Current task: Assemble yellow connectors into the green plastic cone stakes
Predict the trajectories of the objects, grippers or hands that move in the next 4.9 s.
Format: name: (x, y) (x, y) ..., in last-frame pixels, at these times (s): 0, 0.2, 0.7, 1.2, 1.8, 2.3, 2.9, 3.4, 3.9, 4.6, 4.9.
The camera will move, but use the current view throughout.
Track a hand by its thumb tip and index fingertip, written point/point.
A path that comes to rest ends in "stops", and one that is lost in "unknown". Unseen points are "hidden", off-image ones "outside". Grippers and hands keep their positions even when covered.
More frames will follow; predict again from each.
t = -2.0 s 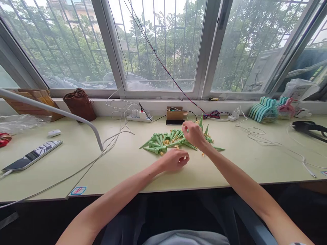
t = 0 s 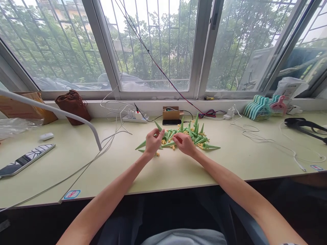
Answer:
green plastic cone stake: (159, 127) (156, 127) (159, 127) (161, 129) (161, 130) (164, 130) (168, 131) (171, 134) (171, 134) (168, 133) (166, 133)
left hand: (165, 130)/(163, 136) (162, 128)/(160, 133) (165, 130)/(163, 134) (168, 132)/(164, 138) (168, 132)/(163, 139) (171, 133)/(165, 140) (174, 137)/(168, 141) (174, 140)/(168, 145) (176, 140)/(170, 144) (173, 137)/(166, 143) (173, 136)/(167, 143)
right hand: (173, 138)/(173, 139) (174, 138)/(173, 139) (164, 148)/(163, 146) (165, 148)/(165, 147) (167, 145)/(165, 145) (172, 139)/(171, 140) (173, 139)/(172, 142) (173, 142)/(174, 143) (175, 139)/(174, 138) stops

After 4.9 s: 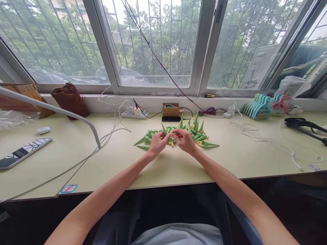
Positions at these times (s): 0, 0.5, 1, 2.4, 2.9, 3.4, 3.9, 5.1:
left hand: (172, 134)/(165, 140) (170, 133)/(164, 140) (171, 133)/(164, 140) (169, 132)/(164, 140) (170, 132)/(165, 140) (171, 133)/(167, 138) (169, 132)/(169, 134) (176, 139)/(170, 135)
right hand: (172, 134)/(171, 135) (171, 135)/(170, 136) (170, 136)/(170, 137) (171, 135)/(177, 141) (171, 134)/(179, 142) (171, 135)/(176, 142) (175, 130)/(179, 138) (175, 130)/(180, 137)

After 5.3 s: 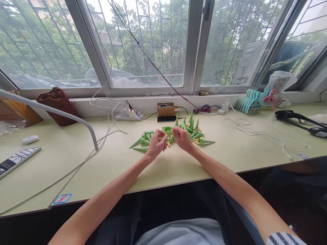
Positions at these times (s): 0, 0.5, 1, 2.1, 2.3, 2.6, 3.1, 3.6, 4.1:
green plastic cone stake: (167, 131) (167, 133) (167, 133) (167, 132) (168, 135) (172, 140) (167, 134) (167, 131) (169, 135)
left hand: (170, 135)/(164, 136) (165, 129)/(169, 141) (168, 133)/(171, 136) (164, 128)/(168, 145) (165, 130)/(168, 144) (172, 136)/(168, 142) (173, 139)/(165, 134) (165, 130)/(167, 140) (167, 132)/(169, 142)

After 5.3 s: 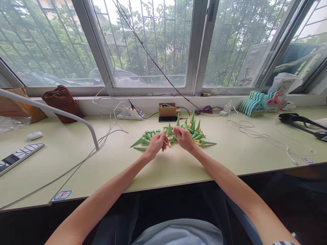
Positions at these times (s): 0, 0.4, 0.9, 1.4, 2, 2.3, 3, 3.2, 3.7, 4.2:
green plastic cone stake: (170, 131) (170, 133) (170, 134) (174, 140) (170, 135) (170, 136) (169, 135) (170, 136) (168, 130) (170, 133)
left hand: (167, 130)/(167, 141) (170, 131)/(173, 143) (170, 132)/(174, 142) (173, 135)/(171, 142) (175, 142)/(170, 139) (170, 139)/(172, 137) (168, 130)/(169, 140) (169, 130)/(170, 141) (173, 136)/(171, 137) (176, 141)/(174, 137)

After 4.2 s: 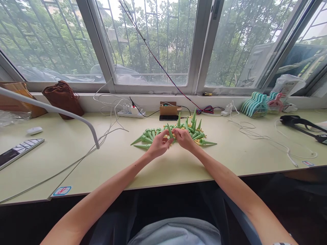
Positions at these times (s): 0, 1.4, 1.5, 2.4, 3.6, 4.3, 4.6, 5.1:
left hand: (176, 140)/(174, 136) (171, 135)/(172, 131) (171, 135)/(171, 129) (171, 131)/(167, 131) (168, 129)/(166, 135) (168, 129)/(171, 142) stops

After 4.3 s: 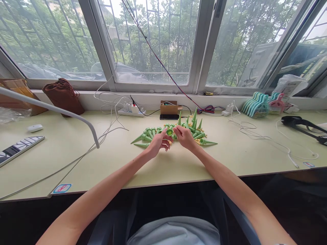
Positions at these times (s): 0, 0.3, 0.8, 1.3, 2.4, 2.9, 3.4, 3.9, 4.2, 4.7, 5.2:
green plastic cone stake: (170, 132) (170, 133) (171, 134) (169, 129) (166, 133) (169, 132) (170, 133) (172, 137) (174, 141) (173, 141) (170, 132)
left hand: (169, 128)/(171, 141) (169, 128)/(171, 140) (170, 129)/(170, 141) (174, 135)/(170, 137) (171, 135)/(172, 135) (171, 136)/(170, 130) (170, 128)/(168, 132) (171, 131)/(168, 132) (173, 134)/(168, 130) (174, 134)/(168, 130) (167, 127)/(166, 142)

